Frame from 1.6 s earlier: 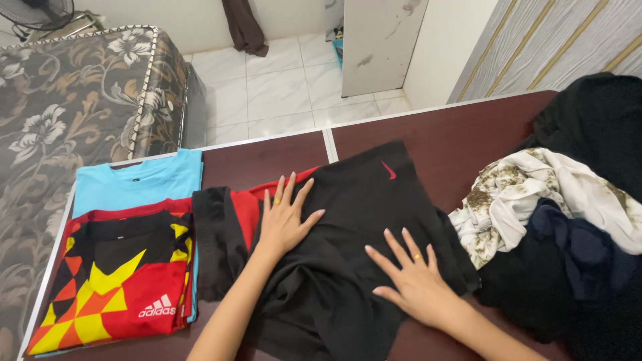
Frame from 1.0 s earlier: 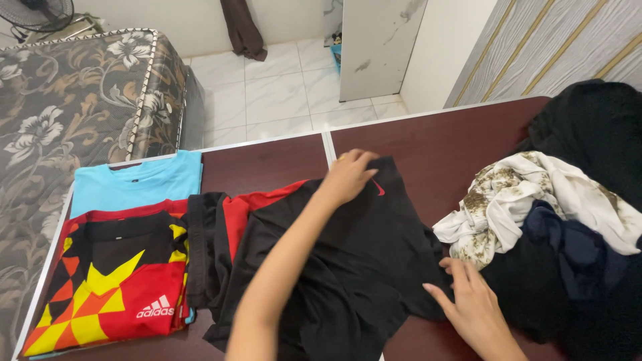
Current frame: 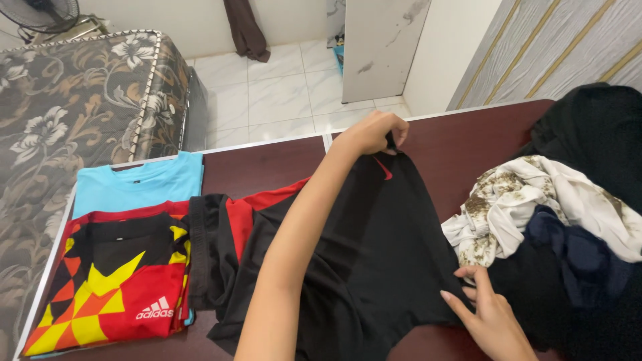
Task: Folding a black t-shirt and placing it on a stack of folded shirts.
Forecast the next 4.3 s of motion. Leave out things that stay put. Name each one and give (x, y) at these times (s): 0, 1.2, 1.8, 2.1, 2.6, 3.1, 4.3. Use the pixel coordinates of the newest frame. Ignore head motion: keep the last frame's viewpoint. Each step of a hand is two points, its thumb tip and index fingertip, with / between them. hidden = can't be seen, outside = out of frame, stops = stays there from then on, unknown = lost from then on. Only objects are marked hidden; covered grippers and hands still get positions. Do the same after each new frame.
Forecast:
black Nike shorts with red side panels: (339, 259) (347, 262) (352, 256) (345, 256) (349, 257) (340, 256) (343, 265)
left hand: (388, 149)/(397, 143) (367, 131)/(364, 135) (386, 133)/(386, 129) (390, 149)/(388, 143) (402, 155)/(399, 129) (274, 200)/(264, 175) (286, 180)/(279, 179)
right hand: (444, 294)/(460, 273) (482, 292)/(484, 281) (462, 297)/(478, 300) (461, 284)/(467, 274) (456, 284)/(451, 263) (339, 226)/(337, 194) (295, 263)/(285, 235)

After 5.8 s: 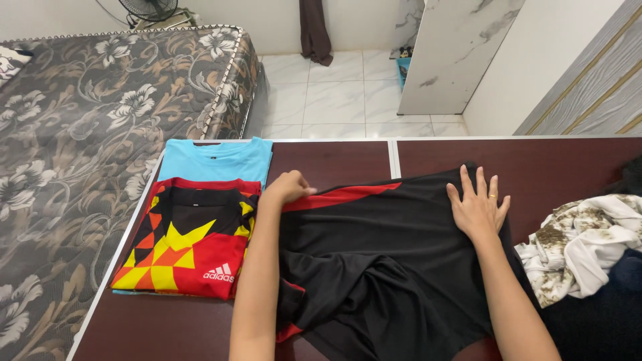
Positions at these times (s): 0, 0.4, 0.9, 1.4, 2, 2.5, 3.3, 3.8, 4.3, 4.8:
black Nike shorts with red side panels: (391, 261) (393, 258) (392, 260) (394, 261) (399, 261) (406, 264) (411, 259) stops
left hand: (315, 188)/(308, 189) (305, 172)/(301, 173) (291, 188)/(288, 187) (288, 170)/(277, 171) (275, 231)/(284, 223) (275, 288)/(288, 272) (297, 206)/(280, 174) (296, 209)/(300, 182) (292, 262)/(292, 195) (290, 264)/(293, 199)
right hand: (447, 185)/(464, 166) (451, 184)/(467, 166) (454, 183)/(470, 166) (457, 183)/(472, 166) (449, 185)/(463, 166) (349, 301)/(338, 276) (360, 228)/(365, 206) (352, 255)/(346, 234) (350, 249)/(369, 246) (370, 235)/(375, 223)

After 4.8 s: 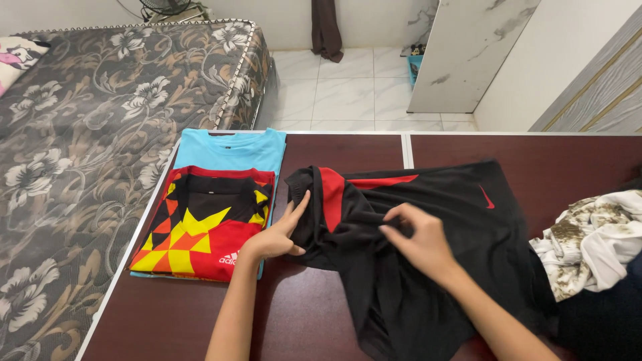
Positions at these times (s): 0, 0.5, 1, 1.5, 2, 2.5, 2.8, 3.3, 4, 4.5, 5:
black Nike shorts with red side panels: (426, 251) (423, 228) (420, 229) (413, 229) (410, 233) (414, 241) (411, 239) (409, 237) (404, 229) stops
left hand: (303, 255)/(308, 191) (303, 255)/(305, 187) (304, 252)/(306, 182) (296, 253)/(306, 186) (286, 261)/(300, 198) (304, 206)/(293, 176) (303, 223)/(310, 169) (280, 204)/(279, 193) (301, 199)/(294, 159) (300, 199)/(289, 168) (301, 201)/(285, 170)
right hand: (385, 229)/(391, 217) (531, 156)/(530, 143) (450, 222)/(463, 182) (497, 280)/(494, 260) (526, 301)/(535, 287) (476, 173)/(486, 153) (498, 179)/(486, 158) (544, 164)/(546, 156) (512, 144)/(524, 148) (499, 171)/(514, 157) (503, 303)/(510, 277)

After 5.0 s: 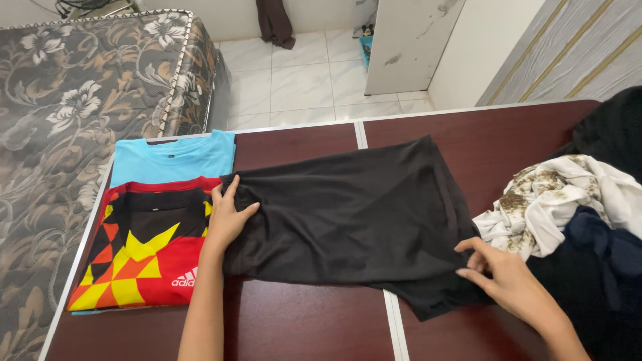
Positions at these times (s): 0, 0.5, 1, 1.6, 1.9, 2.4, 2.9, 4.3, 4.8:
black Nike shorts with red side panels: (359, 223) (360, 220) (367, 221) (376, 223) (397, 228) (405, 223) (391, 205) (373, 191) (373, 191)
left hand: (256, 205)/(235, 175) (258, 203)/(231, 173) (255, 200)/(236, 171) (272, 148)/(271, 155) (398, 149)/(391, 144) (386, 153)/(376, 144) (321, 186)/(314, 170) (314, 242)/(300, 228) (312, 244)/(303, 236)
right hand: (457, 279)/(462, 253) (414, 278)/(412, 258) (245, 285)/(229, 265) (305, 264)/(317, 254) (445, 247)/(451, 242) (442, 251)/(452, 230) (426, 248)/(408, 237) (429, 225)/(433, 218) (441, 215)/(438, 212)

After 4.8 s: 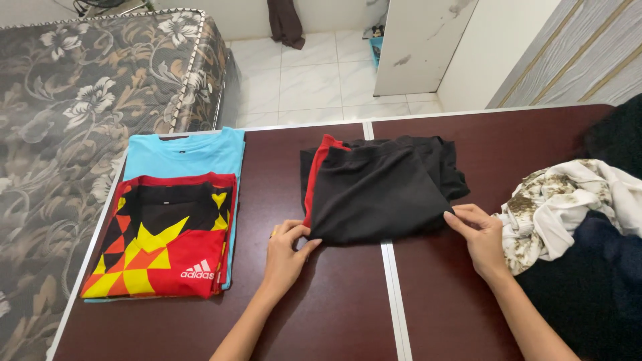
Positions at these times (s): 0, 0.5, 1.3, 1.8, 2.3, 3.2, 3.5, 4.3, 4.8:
black Nike shorts with red side panels: (379, 191) (381, 192) (381, 176) (377, 184) (368, 192) (363, 195) (359, 194) (358, 198) (346, 198)
left hand: (318, 241)/(308, 233) (324, 240)/(311, 238) (273, 114)/(272, 117) (301, 154)/(293, 146) (306, 197)/(299, 199) (290, 186)/(296, 191) (288, 181)/(294, 188) (287, 181)/(279, 165) (292, 193)/(283, 173)
right hand: (447, 216)/(444, 213) (441, 216)/(443, 211) (466, 92)/(465, 113) (460, 122)/(457, 135) (429, 191)/(424, 193) (388, 210)/(385, 196) (395, 210)/(398, 191) (429, 179)/(435, 176) (399, 201)/(405, 200)

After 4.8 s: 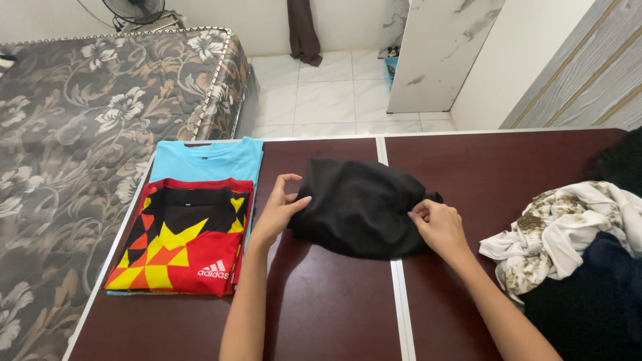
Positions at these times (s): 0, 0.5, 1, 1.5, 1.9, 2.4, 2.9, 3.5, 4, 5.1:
black Nike shorts with red side panels: (359, 208) (365, 208) (392, 184) (392, 161) (397, 107) (383, 227) (384, 236) (382, 238) (381, 234) (375, 223)
left hand: (308, 200)/(300, 180) (306, 202)/(297, 180) (302, 144)/(304, 134) (317, 108)/(320, 85) (307, 111)/(308, 92) (300, 290)/(316, 279) (319, 224)/(326, 208) (358, 241)/(344, 202) (349, 227)/(338, 206) (321, 233)/(298, 197)
right hand: (411, 213)/(417, 212) (424, 200)/(430, 192) (509, 138)/(515, 120) (481, 101)/(477, 83) (486, 126)/(482, 91) (466, 283)/(442, 270) (441, 233)/(450, 216) (425, 242)/(435, 219) (432, 232)/(430, 216) (402, 197)/(415, 162)

